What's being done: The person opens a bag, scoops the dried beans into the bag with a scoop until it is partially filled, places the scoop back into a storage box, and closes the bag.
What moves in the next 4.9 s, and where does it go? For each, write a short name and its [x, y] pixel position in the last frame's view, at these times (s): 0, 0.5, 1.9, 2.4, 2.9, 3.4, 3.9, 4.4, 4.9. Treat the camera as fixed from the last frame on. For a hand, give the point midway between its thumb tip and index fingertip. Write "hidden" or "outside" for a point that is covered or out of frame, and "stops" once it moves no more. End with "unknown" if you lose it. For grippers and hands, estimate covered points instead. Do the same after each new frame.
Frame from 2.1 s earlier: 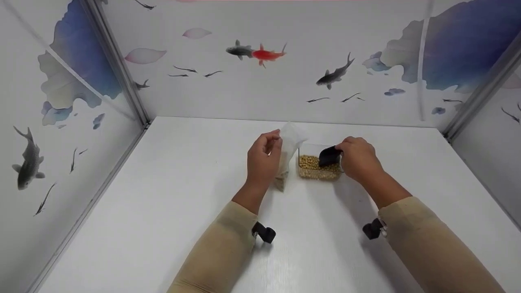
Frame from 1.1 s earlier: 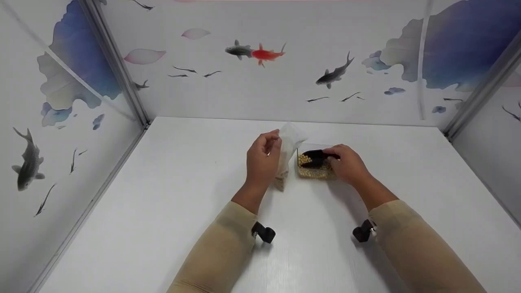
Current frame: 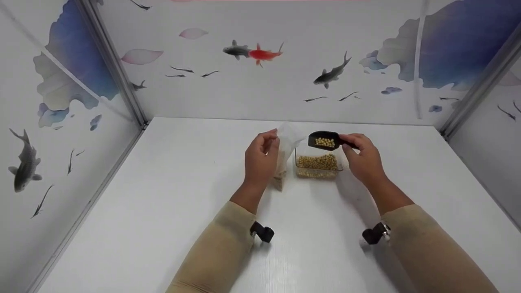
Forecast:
black plastic scoop: [327, 141] [322, 128] [329, 131] [332, 159] [328, 162] [319, 162] [316, 161] [316, 160] [324, 150]
right hand: [344, 142] [341, 129] [347, 132] [347, 155] [343, 159] [331, 160] [327, 160] [332, 159] [342, 152]

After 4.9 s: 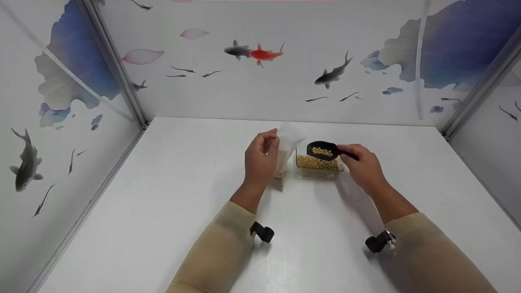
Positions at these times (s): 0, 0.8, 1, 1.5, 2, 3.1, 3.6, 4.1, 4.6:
black plastic scoop: [325, 151] [320, 130] [318, 128] [315, 126] [328, 129] [326, 156] [314, 160] [317, 154] [320, 147]
right hand: [342, 152] [339, 131] [336, 127] [332, 125] [346, 130] [339, 153] [326, 158] [333, 154] [337, 148]

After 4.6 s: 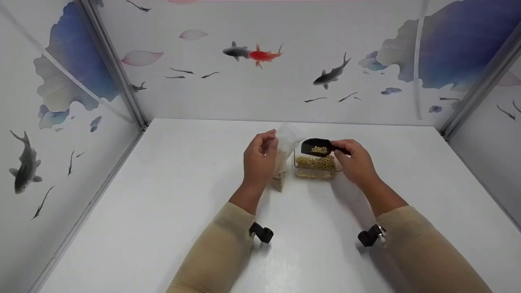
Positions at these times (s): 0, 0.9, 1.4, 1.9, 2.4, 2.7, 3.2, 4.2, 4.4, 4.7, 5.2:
black plastic scoop: [319, 147] [314, 128] [313, 127] [326, 131] [321, 155] [313, 163] [312, 163] [340, 169] stops
left hand: [280, 140] [280, 140] [280, 139] [280, 139] [280, 140] [280, 140] [280, 139] [281, 140] [283, 142] [287, 146] [269, 134]
right hand: [336, 148] [334, 128] [333, 127] [345, 132] [337, 154] [330, 161] [329, 161] [303, 148] [300, 149] [296, 151] [292, 157]

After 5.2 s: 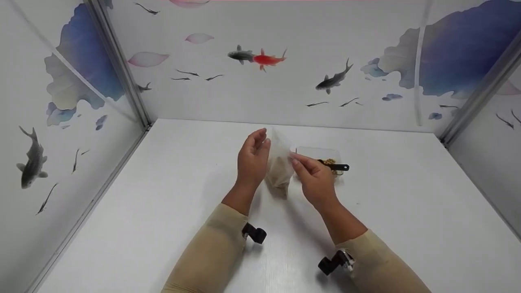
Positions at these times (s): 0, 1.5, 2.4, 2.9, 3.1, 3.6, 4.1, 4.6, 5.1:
translucent zip bag: [279, 164] [281, 172] [282, 172] stops
left hand: [272, 136] [271, 150] [271, 152] [274, 151] [275, 152] [275, 153] [275, 153] [279, 153] [284, 156]
right hand: [294, 159] [305, 155] [308, 155] [309, 155] [308, 154] [309, 154] [309, 154] [306, 153] [300, 157]

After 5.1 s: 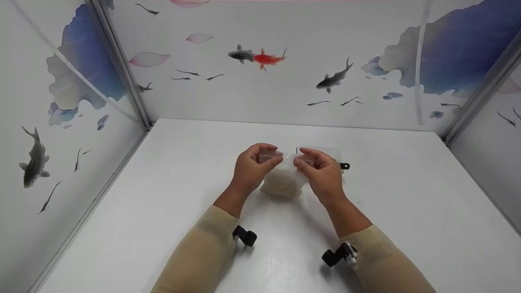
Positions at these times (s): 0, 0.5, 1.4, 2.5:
left hand: [284, 154] [284, 153] [289, 155] [269, 146]

